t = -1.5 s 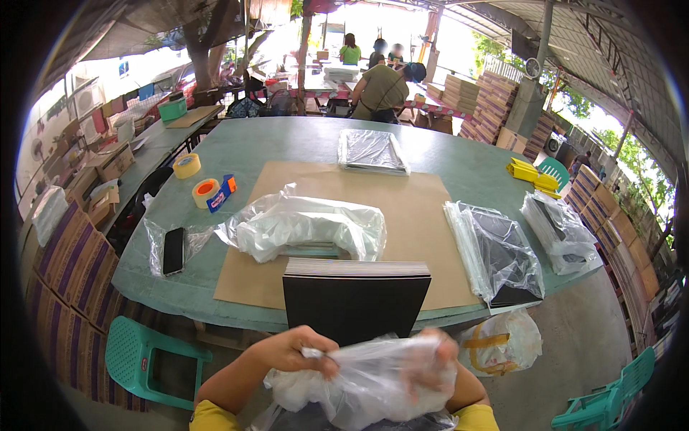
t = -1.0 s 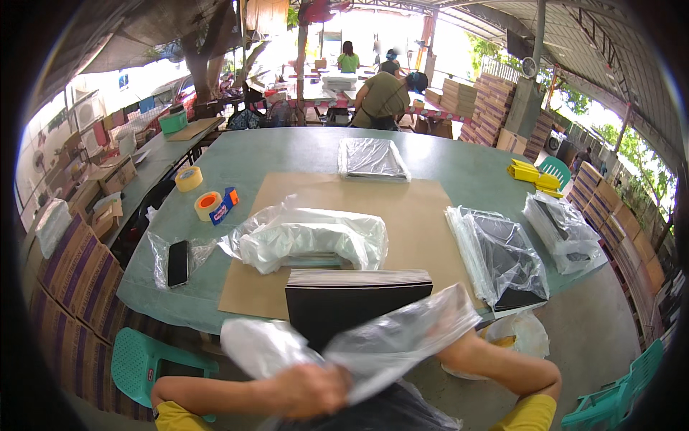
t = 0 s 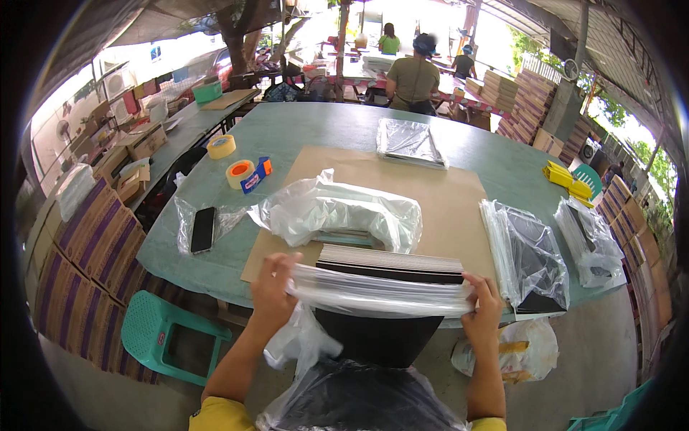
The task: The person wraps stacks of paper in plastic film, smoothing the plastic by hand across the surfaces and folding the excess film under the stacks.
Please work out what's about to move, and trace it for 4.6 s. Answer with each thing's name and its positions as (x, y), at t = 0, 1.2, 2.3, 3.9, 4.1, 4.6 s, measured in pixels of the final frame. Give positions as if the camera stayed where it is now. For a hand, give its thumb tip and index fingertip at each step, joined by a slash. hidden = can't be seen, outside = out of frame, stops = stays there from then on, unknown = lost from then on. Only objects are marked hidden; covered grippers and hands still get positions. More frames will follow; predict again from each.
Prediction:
bunch of clear plastic bags: (296, 339) (304, 345) hidden (298, 340) (299, 346) (339, 334)
clear plastic bag: (379, 293) (362, 400) (358, 390) (357, 395) (365, 399) hidden
black and white paper stack: (377, 321) (366, 394) (363, 387) (361, 393) (369, 397) (361, 406)
left hand: (291, 283)/(293, 253) (316, 360)/(313, 355) (327, 364)/(323, 349) (335, 369)/(339, 365) (337, 367)/(341, 365) (386, 316)/(384, 297)
right hand: (471, 313)/(465, 279) (405, 368)/(404, 369) (445, 212)/(447, 197) (372, 375)/(370, 374) (374, 372)/(375, 376) (348, 346)/(350, 319)

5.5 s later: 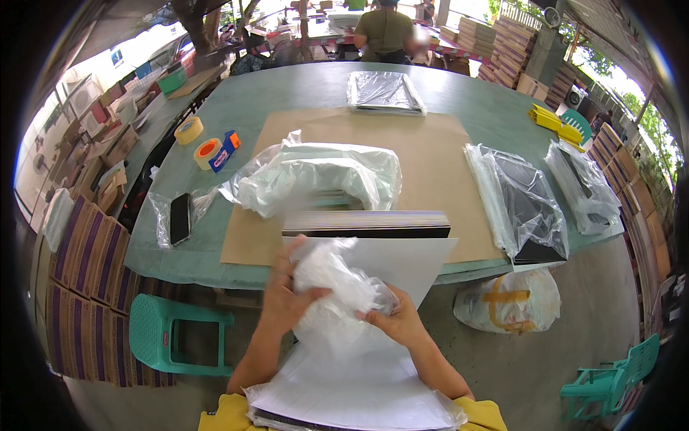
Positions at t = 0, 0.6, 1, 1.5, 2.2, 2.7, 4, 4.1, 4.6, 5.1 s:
bunch of clear plastic bags: (328, 282) (325, 298) (346, 313) (278, 321) (282, 315) (266, 313) (275, 291) (273, 294) (276, 285) (243, 279)
clear plastic bag: hidden hidden hidden (351, 322) (368, 337) (337, 298) (356, 348) (386, 323) (396, 329) (357, 316)
left hand: (332, 294)/(300, 238) (315, 292)/(309, 261) (351, 323)/(348, 300) (267, 294)/(257, 289) (367, 327)/(364, 322) (252, 272)/(248, 271) (305, 362)/(323, 343) (328, 367)/(336, 355) (328, 386)/(341, 380) (293, 340)/(286, 335)
right hand: (356, 321)/(357, 293) (359, 316)/(359, 315) (360, 315)/(360, 307) (359, 312)/(356, 315) (377, 310)/(374, 321) (417, 289)/(401, 304) (377, 359)/(377, 353) (404, 333)/(400, 326) (434, 304)/(431, 293) (422, 316)/(421, 305)

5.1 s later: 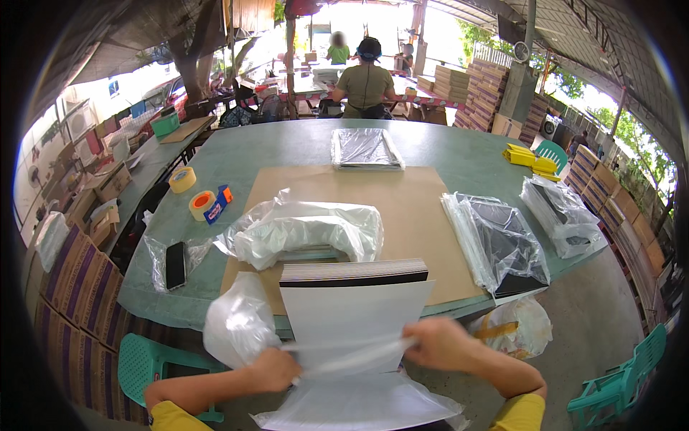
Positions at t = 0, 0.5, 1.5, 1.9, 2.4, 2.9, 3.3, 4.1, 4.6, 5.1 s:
bunch of clear plastic bags: (241, 323) (236, 317) (248, 335) (259, 355) (263, 381) (261, 364) (316, 350) (323, 357) (331, 366) (337, 363)
clear plastic bag: (350, 356) (352, 302) (360, 338) (360, 386) (362, 397) (363, 406) (347, 412) stops
black and white paper stack: (355, 321) (353, 331) (360, 354) (360, 386) (362, 397) (363, 406) (347, 412) stops
left hand: (290, 380)/(283, 375) (263, 299)/(265, 272) (262, 342)/(270, 321) (301, 372)/(302, 372) (290, 373)/(293, 369) (337, 382)/(338, 378) (368, 366)/(360, 314) (308, 328)/(299, 318) (322, 344)/(323, 338) (335, 361)/(339, 346)
right hand: (410, 351)/(408, 341) (439, 304)/(428, 274) (451, 335)/(447, 324) (399, 366)/(397, 363) (432, 354)/(418, 357) (361, 390)/(357, 383) (351, 358)/(345, 343) (351, 386)/(352, 371) (363, 362)/(364, 354) (359, 350)/(358, 353)

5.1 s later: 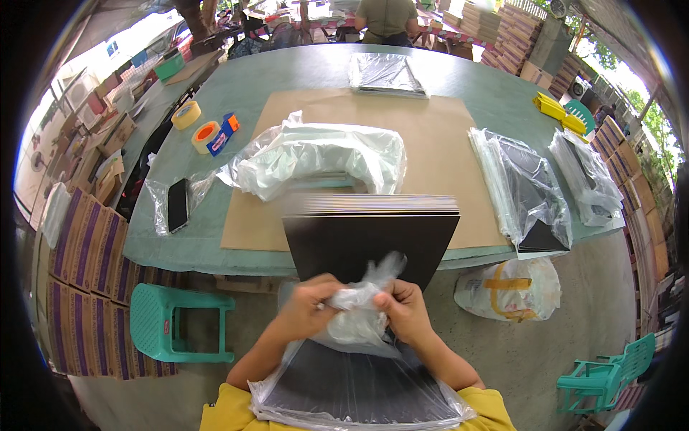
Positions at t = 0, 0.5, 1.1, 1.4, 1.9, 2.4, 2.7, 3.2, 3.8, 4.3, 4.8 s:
bunch of clear plastic bags: (347, 312) (310, 326) (258, 291) (292, 319) (301, 324) (228, 295) (250, 285) (260, 281) (258, 274) (261, 271) (253, 258)
clear plastic bag: hidden (350, 292) (338, 283) (349, 294) (358, 293) (326, 266) (362, 274) (355, 341) (339, 337) (394, 298) (366, 308)
left hand: (345, 310)/(350, 292) (310, 301)/(298, 279) (219, 275)/(218, 277) (308, 296)/(311, 292) (323, 291)/(321, 287) (367, 346)/(349, 308) (368, 325)/(369, 313) (338, 325)/(337, 325) (299, 298)/(319, 286) (331, 365)/(345, 357) (292, 319)/(290, 317)
right hand: (372, 299)/(371, 301) (375, 300)/(374, 300) (396, 279)/(390, 280) (375, 293)/(370, 300) (408, 280)/(393, 293) (366, 319)/(368, 318) (368, 308)/(375, 277) (399, 303)/(393, 316) (376, 367)/(377, 370) (412, 297)/(408, 266) (423, 336)/(419, 329)

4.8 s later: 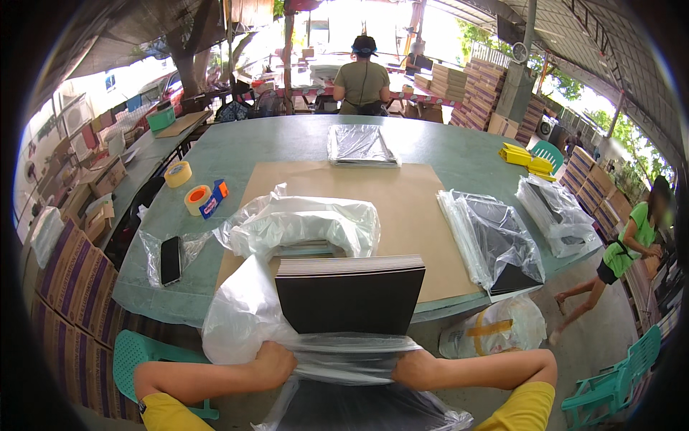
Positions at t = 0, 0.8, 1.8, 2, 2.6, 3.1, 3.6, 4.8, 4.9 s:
bunch of clear plastic bags: (243, 316) (253, 325) (224, 327) (220, 323) (216, 321) (261, 348) (261, 370) (251, 322) (250, 329)
clear plastic bag: (350, 359) (366, 347) (321, 315) (328, 323) (329, 323) (346, 374) (358, 392) (346, 399) (346, 399)
black and white paper stack: (349, 307) (349, 307) (336, 330) (341, 328) (342, 339) (352, 369) (359, 391) (346, 397) (346, 397)
left hand: (282, 371)/(279, 370) (308, 381)/(307, 372) (255, 312)/(263, 274) (262, 324)/(277, 286) (262, 312)/(274, 287) (289, 363)/(292, 362) (306, 364)/(304, 361) (295, 288)/(300, 292) (314, 322)/(314, 322)
right hand: (407, 379)/(402, 375) (402, 345)/(390, 332) (437, 302)/(419, 272) (441, 310)/(424, 280) (452, 304)/(439, 289) (406, 369)/(403, 369) (397, 363)/(396, 361) (359, 352)/(356, 354) (364, 344)/(361, 347)

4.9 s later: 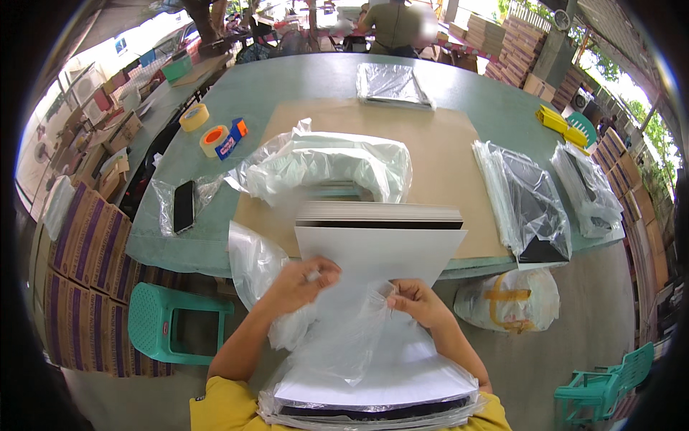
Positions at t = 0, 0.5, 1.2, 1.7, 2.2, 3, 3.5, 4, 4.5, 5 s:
bunch of clear plastic bags: (264, 280) (262, 273) (254, 284) (249, 303) (277, 314) (249, 293) (273, 324) (286, 309) (271, 312) (287, 292)
clear plastic bag: (350, 329) (346, 315) (363, 300) (349, 309) (347, 299) (368, 300) (389, 311) (395, 318) (372, 305) (382, 257)
left hand: (334, 275)/(335, 273) (340, 288)/(332, 281) (358, 317)/(348, 310) (286, 276)/(284, 278) (295, 275)/(290, 275) (341, 299)/(345, 298) (280, 286)/(293, 284) (326, 370)/(331, 363) (297, 341)/(294, 330) (280, 238)/(279, 207)
right hand: (388, 303)/(384, 306) (371, 325)/(366, 307) (373, 294)/(380, 303) (379, 289)/(379, 298) (410, 275)/(404, 292) (406, 266)/(387, 271) (505, 285)/(483, 305) (413, 301)/(408, 286) (432, 274)/(433, 262) (473, 264)/(470, 225)

